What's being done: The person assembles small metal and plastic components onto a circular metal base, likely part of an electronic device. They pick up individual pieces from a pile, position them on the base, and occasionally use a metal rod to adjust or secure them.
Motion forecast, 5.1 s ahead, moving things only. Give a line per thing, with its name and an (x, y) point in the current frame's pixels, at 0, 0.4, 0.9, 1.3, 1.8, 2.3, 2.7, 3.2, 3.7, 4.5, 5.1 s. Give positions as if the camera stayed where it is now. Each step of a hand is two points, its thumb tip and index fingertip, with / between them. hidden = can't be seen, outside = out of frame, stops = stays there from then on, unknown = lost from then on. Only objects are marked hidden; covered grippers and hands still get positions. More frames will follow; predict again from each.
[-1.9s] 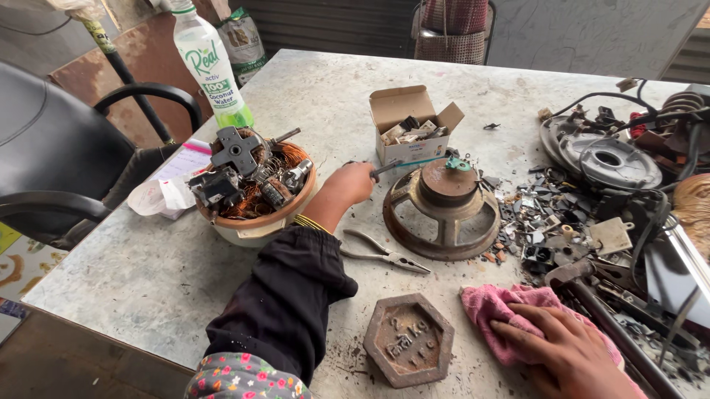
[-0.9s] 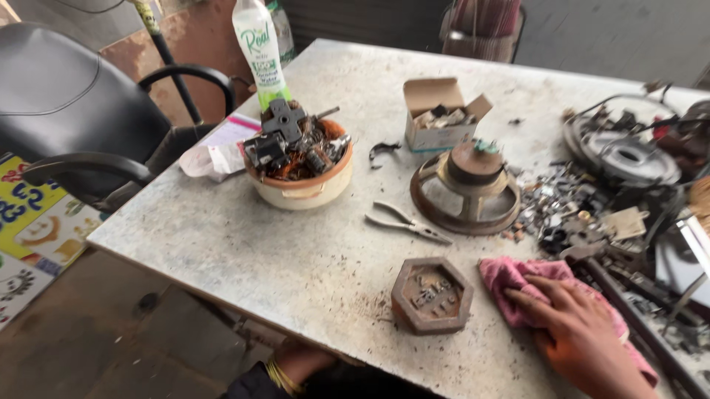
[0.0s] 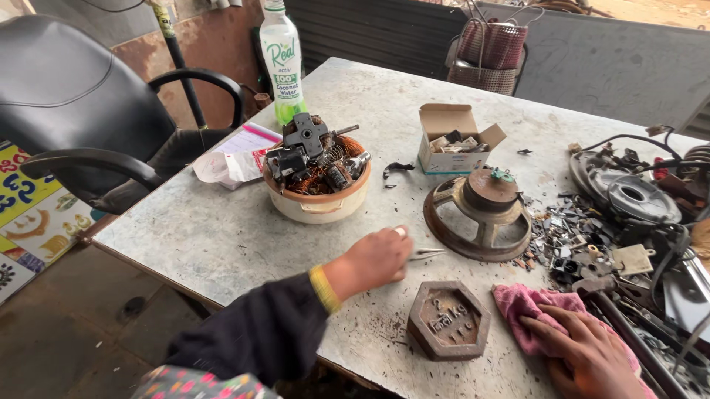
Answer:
needle-nose pliers: (415, 254) (313, 238) (261, 251) (286, 249) stops
rusty round speaker frame with magnet: (480, 214) (480, 214) (480, 214) (480, 214) (486, 213) (485, 194) (455, 117) (469, 142) (448, 187) (447, 213) (447, 212)
pink cloth: (536, 313) (534, 313) (537, 312) (535, 313) (534, 312) (537, 310) (417, 211) (512, 212) (531, 229) outside outside
hammer: (623, 329) (623, 329) (623, 329) (623, 329) (623, 329) (623, 329) hidden hidden hidden (615, 318) outside
left hand: (398, 267)/(395, 254) (320, 249)/(320, 231) (342, 214)/(347, 201) (407, 241)/(388, 209) (509, 234)/(482, 158) (518, 203)/(478, 126) (466, 114)/(406, 33) (482, 135)/(437, 70) (463, 177)/(448, 126) (453, 221)/(448, 153) (454, 221)/(446, 154)
right hand: (552, 361)/(528, 317) (554, 363)/(532, 321) (551, 362)/(532, 318) (549, 364)/(526, 316) (554, 367)/(524, 319) (558, 351)/(542, 318) (430, 239)/(401, 230) (457, 212)/(458, 194) (533, 260)/(527, 243) (619, 360)/(633, 345) outside

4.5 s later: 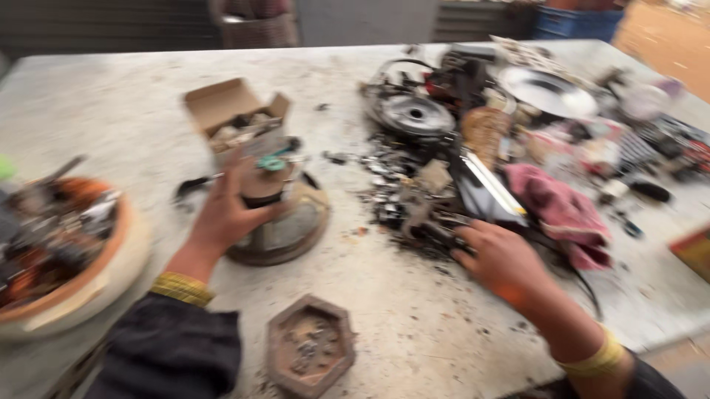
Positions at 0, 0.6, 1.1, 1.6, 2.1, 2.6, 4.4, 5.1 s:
hammer: (444, 231) (621, 171) (624, 208) (628, 247) (628, 247) (628, 247) hidden hidden
long silvery-white metal strip: (490, 184) (490, 184) (490, 184) (483, 155) (629, 146) (382, 214) (158, 70) (165, 88)
left hand: (285, 213)/(242, 143) (284, 213)/(240, 145) (287, 211)/(245, 147) (286, 216)/(244, 152) (286, 214)/(242, 152) (291, 207)/(226, 141) (191, 134)/(204, 119) (257, 128)/(252, 127)
right hand: (459, 256)/(463, 238) (626, 210)/(633, 201) (577, 192)/(587, 177) (504, 189)/(506, 175) (626, 213)/(622, 191) (409, 244)/(397, 218) (485, 179)/(492, 154) (408, 206)/(402, 171)

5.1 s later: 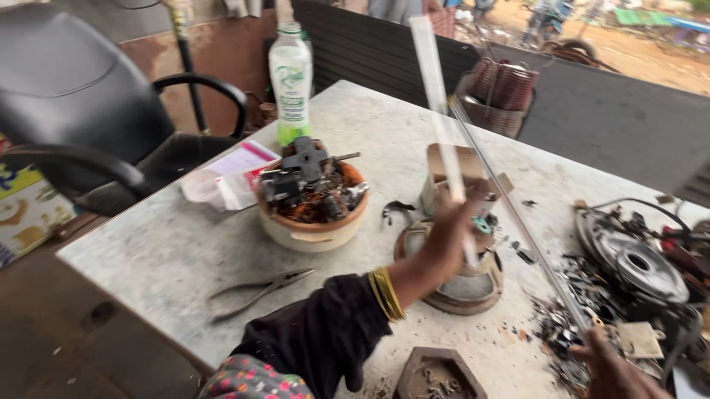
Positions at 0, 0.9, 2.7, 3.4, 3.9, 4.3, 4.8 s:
long silvery-white metal strip: (443, 139) (257, 139) (222, 227) stops
left hand: (480, 194)/(469, 190) (251, 159)/(242, 145) unknown
right hand: (573, 346)/(588, 307) (555, 365)/(569, 324) (614, 338)/(616, 335) (505, 193)/(516, 176) (530, 291)/(523, 277) (549, 300)/(537, 286) outside

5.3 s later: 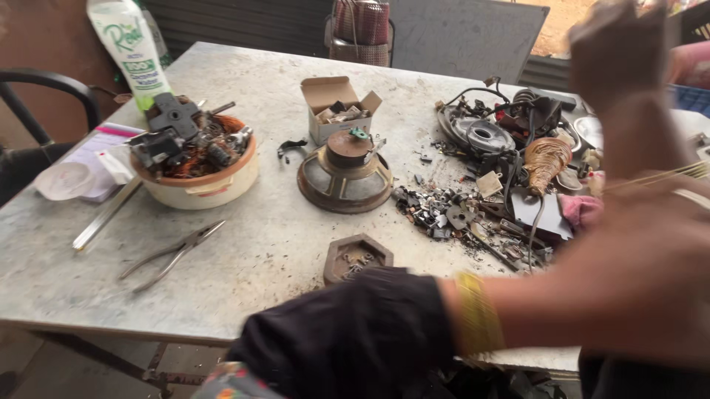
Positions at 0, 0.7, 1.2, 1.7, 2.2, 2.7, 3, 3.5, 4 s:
rusty round speaker frame with magnet: (346, 171) (346, 171) (346, 171) (352, 183) (359, 193) (358, 198) (367, 206) (366, 205) (372, 201)
small silver metal bracket: hidden hidden hidden hidden hidden (474, 188) (426, 163) (436, 202) hidden
left hand: (707, 309)/(696, 259) (532, 373)/(541, 357) (351, 156)/(337, 129) (349, 200)/(323, 150) (356, 212)/(331, 159) (365, 209)/(338, 155) (369, 216)/(346, 161) (374, 213)/(351, 154) (377, 197)/(374, 191)

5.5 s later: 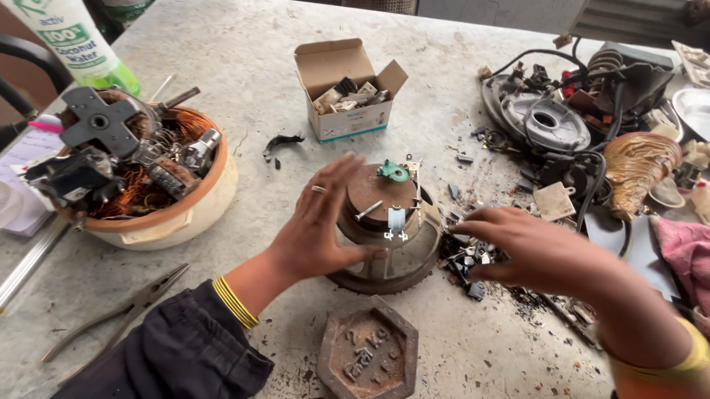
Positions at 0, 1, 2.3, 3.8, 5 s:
rusty round speaker frame with magnet: (384, 227) (384, 227) (357, 198) (383, 225) (383, 223)
left hand: (383, 257)/(364, 164) (363, 216)/(315, 141) (365, 210)/(330, 144) (396, 237)/(359, 166) (397, 237)/(353, 161)
right hand: (471, 265)/(451, 222) (524, 246)/(484, 216) (482, 253)/(470, 237) (474, 204)/(471, 182) (487, 197)/(482, 165)

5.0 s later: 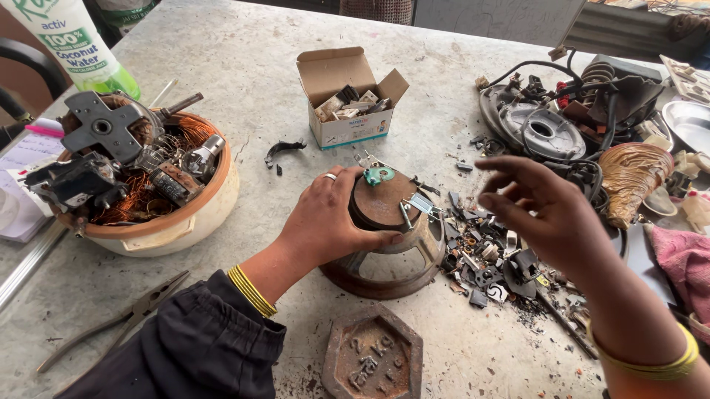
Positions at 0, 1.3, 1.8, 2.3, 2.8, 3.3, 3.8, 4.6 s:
rusty round speaker frame with magnet: (384, 231) (388, 220) (393, 222) (402, 225) stops
left hand: (398, 244)/(354, 168) (374, 231)/(347, 198) (388, 235)/(362, 158) (411, 244)/(398, 181) (414, 235)/(409, 183) (405, 220)/(409, 210) (400, 214)/(406, 207) (403, 210)/(412, 200)
right hand: (488, 205)/(483, 173) (472, 226)/(470, 214) (492, 238)/(479, 225) (494, 244)/(485, 226) (449, 203)/(446, 187) (436, 218)/(436, 207) (435, 216)/(435, 208) (436, 212)/(438, 203)

